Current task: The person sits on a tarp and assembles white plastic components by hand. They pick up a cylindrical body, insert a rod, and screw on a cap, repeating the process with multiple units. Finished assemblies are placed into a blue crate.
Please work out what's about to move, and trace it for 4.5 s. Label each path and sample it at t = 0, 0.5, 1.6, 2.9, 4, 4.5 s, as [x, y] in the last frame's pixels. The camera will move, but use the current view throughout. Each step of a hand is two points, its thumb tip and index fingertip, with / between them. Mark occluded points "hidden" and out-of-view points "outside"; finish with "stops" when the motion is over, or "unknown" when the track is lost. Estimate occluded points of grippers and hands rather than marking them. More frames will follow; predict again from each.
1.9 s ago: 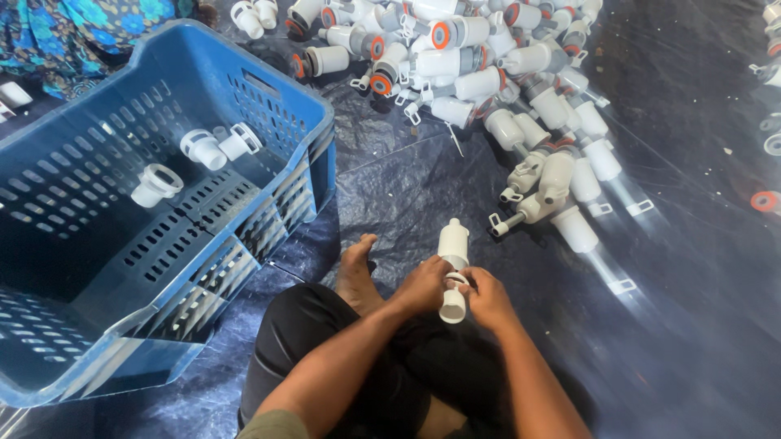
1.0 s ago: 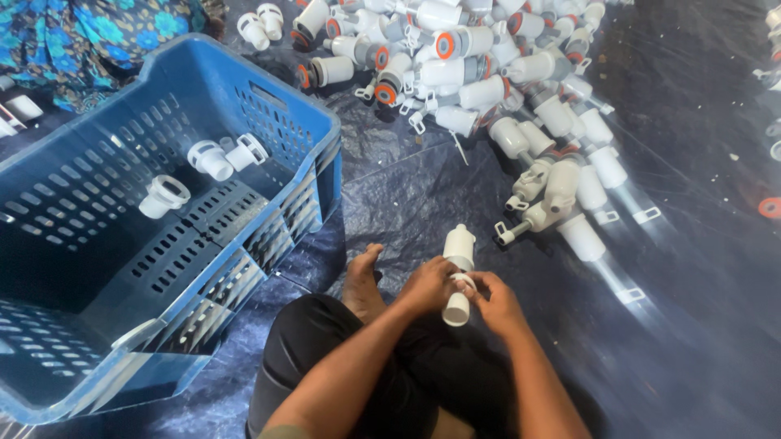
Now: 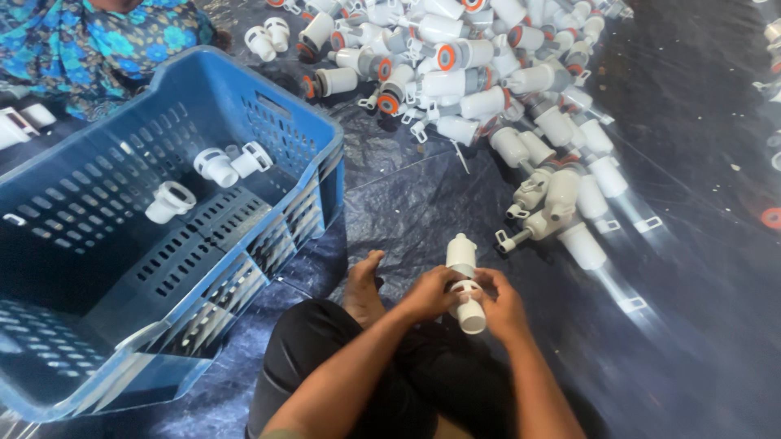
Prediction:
white plastic valve assembly with rod and cap: [463, 271] [464, 270] [466, 263] [462, 264] [441, 243] [442, 246]
left hand: [466, 297]/[465, 280] [464, 301]/[465, 286] [463, 284]/[459, 270] [469, 290]/[463, 276] [454, 257]/[433, 229] [466, 266]/[436, 239]
right hand: [473, 291]/[477, 272] [471, 293]/[474, 278] [486, 284]/[484, 277] [471, 287]/[475, 278] [449, 302]/[466, 278] [450, 291]/[473, 285]

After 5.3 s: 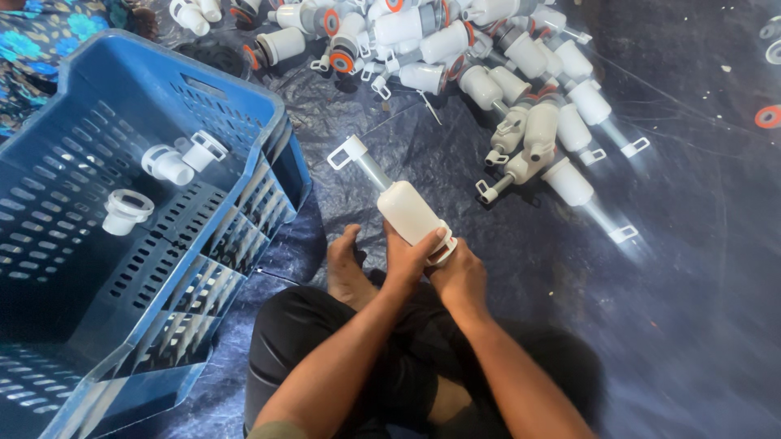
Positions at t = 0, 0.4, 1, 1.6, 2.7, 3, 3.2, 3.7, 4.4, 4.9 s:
white plastic valve assembly with rod and cap: [409, 213] [416, 203] [408, 208] [412, 210] [414, 212] [412, 216] [410, 212] [403, 214] [425, 219] [415, 215]
left hand: [439, 231]/[410, 211] [434, 238]/[433, 213] [430, 228]/[414, 205] [427, 230]/[420, 205] [429, 231]/[412, 212] [428, 238]/[443, 221] [425, 238]/[436, 226] [428, 233]/[419, 216] [436, 251]/[452, 236] [442, 242]/[413, 204]
right hand: [426, 261]/[445, 251] [416, 265]/[433, 247] [413, 264]/[430, 250] [419, 271]/[422, 262] [421, 277]/[422, 264] [424, 283]/[416, 263] [421, 283]/[416, 273] [413, 278]/[427, 257] [428, 293]/[414, 277] [406, 268]/[420, 243]

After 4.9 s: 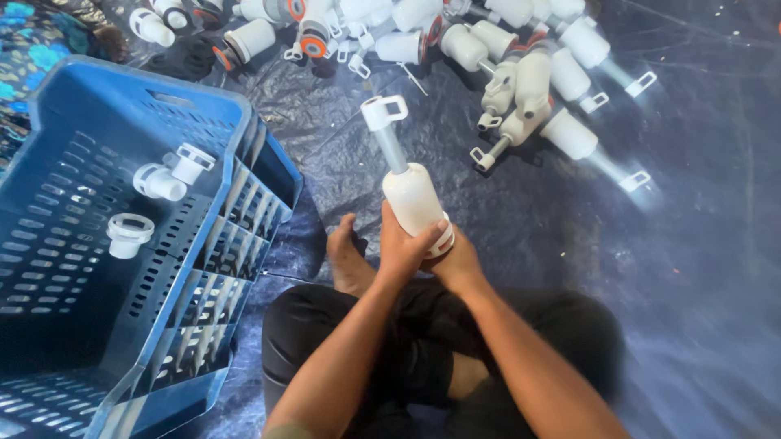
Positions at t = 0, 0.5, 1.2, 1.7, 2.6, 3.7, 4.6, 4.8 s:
white plastic valve assembly with rod and cap: [412, 200] [411, 207] [418, 215] [407, 233] [401, 211] [412, 216] stops
left hand: [441, 222]/[408, 189] [443, 234]/[417, 195] [419, 253]/[439, 202] [405, 248]/[422, 199] [407, 206]/[387, 171] [424, 201]/[392, 182] [406, 196]/[384, 185] [411, 199]/[390, 183]
right hand: [413, 255]/[424, 226] [410, 252]/[426, 219] [431, 293]/[419, 273] [414, 310]/[402, 287] [414, 248]/[433, 232] [416, 265]/[424, 253] [413, 256]/[427, 229] [410, 256]/[425, 228]

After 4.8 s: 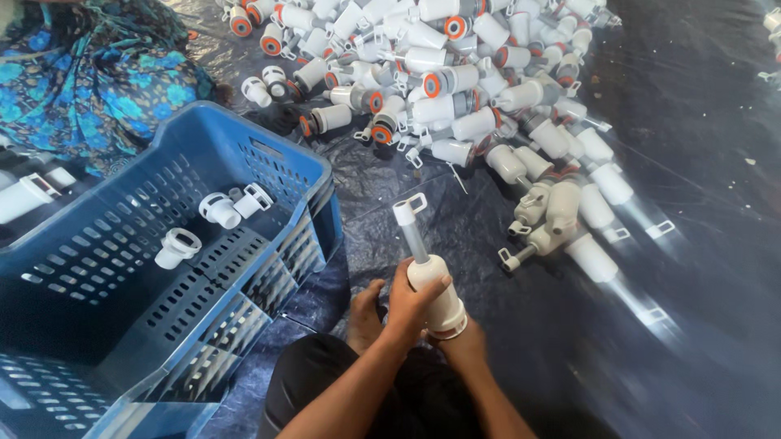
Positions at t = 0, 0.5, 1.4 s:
left hand: [444, 280]/[425, 259] [453, 295]/[440, 260] [449, 290]/[426, 264]
right hand: [423, 333]/[442, 310] [424, 339]/[430, 325] [422, 335]/[431, 320]

